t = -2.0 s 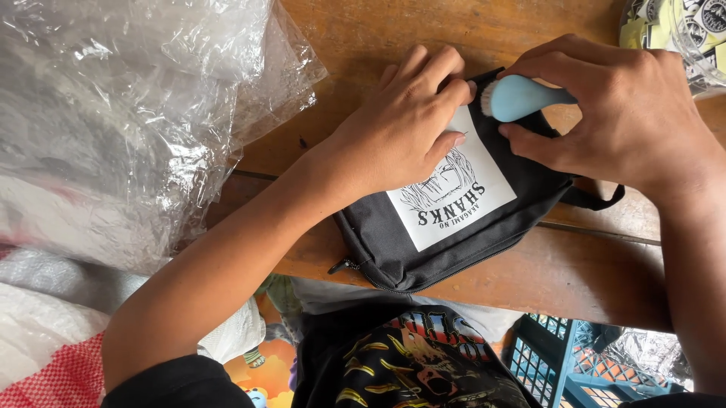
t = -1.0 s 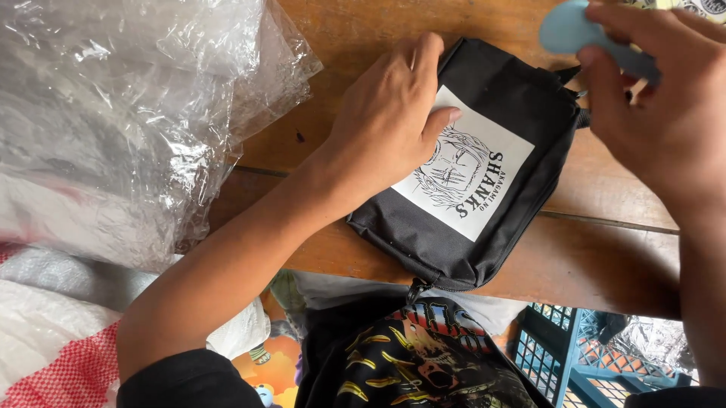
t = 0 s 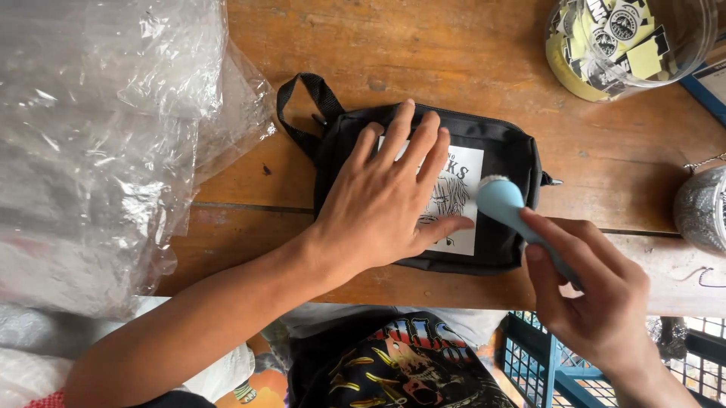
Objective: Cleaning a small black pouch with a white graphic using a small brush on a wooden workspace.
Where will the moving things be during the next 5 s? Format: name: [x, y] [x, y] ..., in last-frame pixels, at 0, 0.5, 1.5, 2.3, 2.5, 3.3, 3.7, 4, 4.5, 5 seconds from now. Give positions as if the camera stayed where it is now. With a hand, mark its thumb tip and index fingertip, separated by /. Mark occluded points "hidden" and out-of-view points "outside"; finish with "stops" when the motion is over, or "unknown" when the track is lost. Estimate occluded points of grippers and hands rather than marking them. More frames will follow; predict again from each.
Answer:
black pouch with white graphic: [431, 190] [430, 188] [433, 194] [450, 205] [449, 204] [447, 203] [434, 206] [431, 208] [435, 211] [437, 211]
small light blue brush: [524, 223] [595, 180] [566, 144] [522, 144] [502, 173] [539, 152] [582, 213] [616, 147] [617, 151] [628, 142]
left hand: [473, 223]/[444, 131] [470, 218]/[444, 128] [443, 170]/[431, 120] [426, 171]/[413, 134] [426, 171]/[413, 135] [426, 176]/[417, 134] [412, 173]/[417, 134] [401, 169]/[419, 134] [404, 168]/[425, 140] [403, 164]/[429, 141]
right hand: [536, 246]/[527, 218] [602, 198]/[602, 169] [581, 163]/[572, 132] [538, 154]/[521, 138] [516, 186]/[505, 163] [561, 162]/[535, 147] [613, 211]/[587, 199] [639, 156]/[625, 145] [649, 159]/[623, 149] [655, 152]/[637, 144]

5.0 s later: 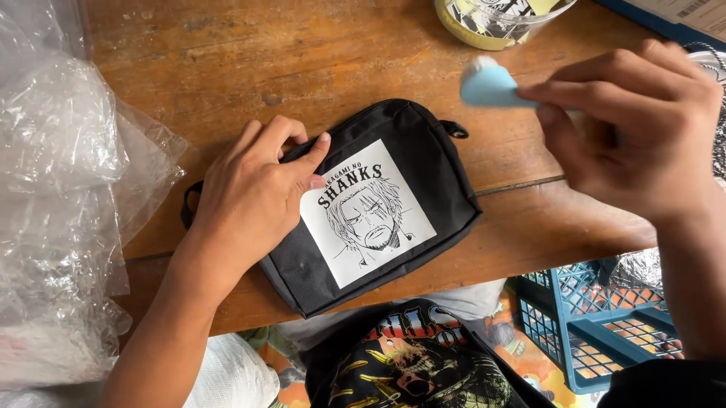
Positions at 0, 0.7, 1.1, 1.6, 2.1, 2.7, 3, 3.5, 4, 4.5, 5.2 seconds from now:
small light blue brush: [516, 93] [503, 129] [489, 150] [462, 213] [450, 245] [513, 192] [414, 272] [461, 246] [377, 273] [336, 267] [389, 248]
left hand: [314, 173]/[331, 144] [316, 175]/[331, 149] [321, 179]/[334, 149] [322, 176]/[327, 145] [322, 178]/[322, 144] [329, 178]/[326, 142] [325, 178]/[327, 142] [326, 177]/[328, 142] [336, 183]/[335, 143] [321, 167]/[336, 145] [304, 165]/[333, 138]
right hand: [546, 97]/[524, 93] [537, 123]/[514, 125] [514, 145]/[500, 150] [491, 221]/[461, 206] [486, 253]/[461, 258] [536, 213]/[524, 190] [445, 278]/[415, 274] [506, 262]/[473, 251] [411, 280]/[388, 276] [366, 267]/[345, 263] [423, 246]/[387, 238]

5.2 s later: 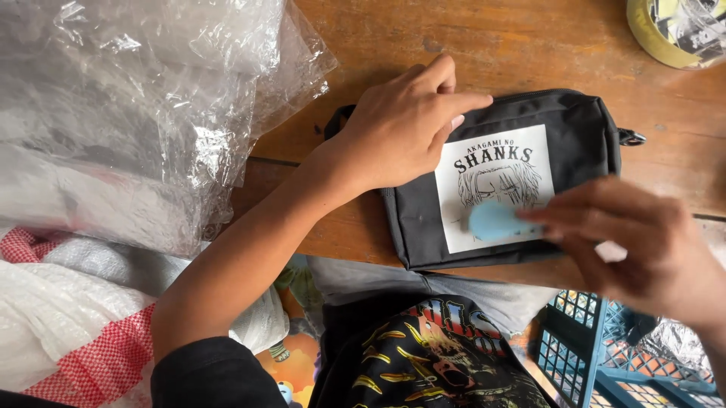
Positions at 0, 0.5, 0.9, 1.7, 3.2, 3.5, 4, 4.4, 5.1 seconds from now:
black pouch with white graphic: [493, 181] [495, 174] [497, 174] [502, 172] [617, 160] [594, 153] [575, 143] [569, 140] [570, 148]
small light blue brush: [520, 222] [547, 188] [594, 112] [710, 141] [612, 195] [551, 188] [551, 136] [535, 175] [517, 171]
left hand: [447, 118]/[487, 100] [477, 154]/[463, 94] [481, 156]/[463, 97] [480, 150]/[460, 93] [508, 165]/[495, 90] [476, 216]/[467, 149] [472, 207]/[456, 177] [466, 203]/[470, 173] [465, 199]/[458, 178]
right hand: [555, 231]/[528, 211] [571, 203]/[552, 185] [616, 122]/[594, 110] [722, 161]/[724, 129] [608, 228]/[635, 170] [570, 207]/[552, 173] [568, 140]/[553, 121] [566, 170]/[537, 160] [539, 165]/[522, 162]

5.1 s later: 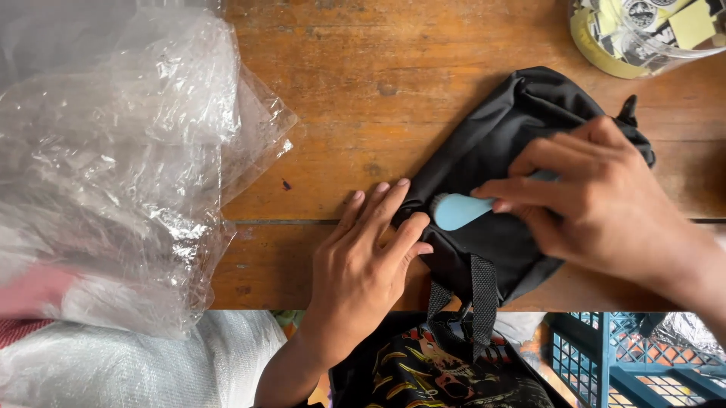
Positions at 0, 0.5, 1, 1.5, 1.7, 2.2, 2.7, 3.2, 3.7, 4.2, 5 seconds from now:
black pouch with white graphic: [524, 184] [568, 200] [540, 194] [546, 191] [534, 191] [537, 205] [588, 227] [588, 151] [668, 199] [571, 209] [556, 186]
small light blue brush: [482, 204] [526, 243] [608, 252] [663, 177] [531, 214] [581, 138] [584, 107] [506, 250] [573, 270] [562, 300] [576, 269]
left hand: [433, 239]/[423, 221] [519, 300]/[497, 260] [526, 303]/[485, 269] [510, 301]/[491, 267] [475, 274]/[496, 268] [503, 246]/[469, 190] [499, 136]/[425, 147] [475, 104]/[444, 134] [524, 179]/[511, 43] [466, 222]/[484, 215] [442, 242]/[422, 265]
right hand: [502, 195]/[485, 195] [544, 262]/[534, 236] [623, 275]/[618, 250] [677, 189]/[679, 169] [544, 234]/[535, 207] [557, 151]/[608, 104] [607, 117]/[592, 91] [524, 254]/[531, 199] [611, 228]/[601, 223] [582, 258]/[572, 244] [607, 226]/[639, 244]

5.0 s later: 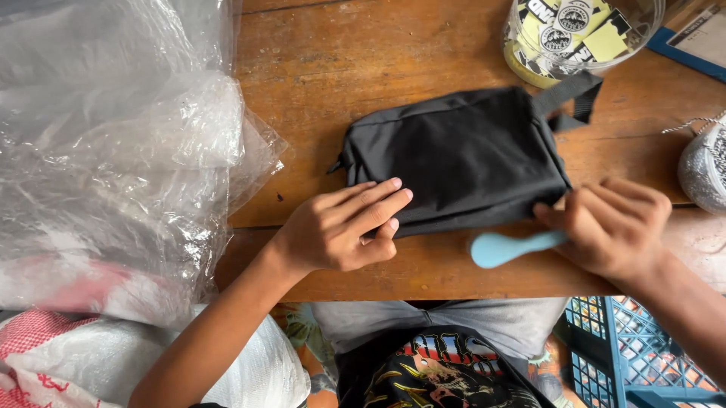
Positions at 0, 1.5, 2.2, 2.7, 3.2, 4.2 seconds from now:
black pouch with white graphic: [454, 161] [411, 167] [409, 168] [437, 158] [431, 184] [417, 184]
small light blue brush: [520, 245] [547, 170] [556, 173] [547, 145] [501, 127] [442, 134]
left hand: [388, 219]/[375, 239] [458, 242]/[453, 121] [459, 241]/[455, 120] [386, 204]/[400, 124] [381, 250]/[418, 119] [380, 257]/[397, 92]
right hand: [537, 205]/[568, 218] [547, 185]/[565, 188] [578, 185]/[579, 209] [576, 153]/[568, 160] [532, 112]/[529, 118] [461, 108]/[454, 123]

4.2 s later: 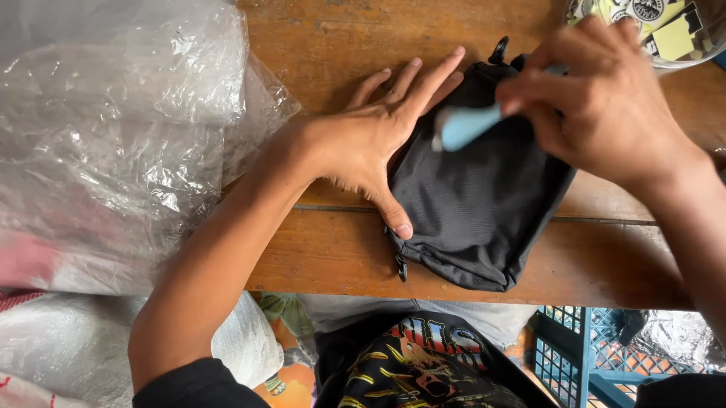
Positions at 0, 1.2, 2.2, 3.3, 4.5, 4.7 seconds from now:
black pouch with white graphic: [482, 179] [482, 188] [471, 198] [457, 192] [432, 206] [438, 214]
small light blue brush: [488, 117] [480, 191] [574, 190] [681, 177] [592, 143] [535, 158]
left hand: [400, 249]/[459, 58] [391, 241]/[461, 82] [389, 250]/[463, 92] [506, 316]/[510, 146] [503, 108]/[482, 90] [467, 118]/[488, 96]
right hand: [516, 89]/[507, 106] [498, 176]/[485, 174] [615, 173]/[607, 193] outside/[708, 186] [622, 169]/[615, 153] [570, 168]/[557, 152]

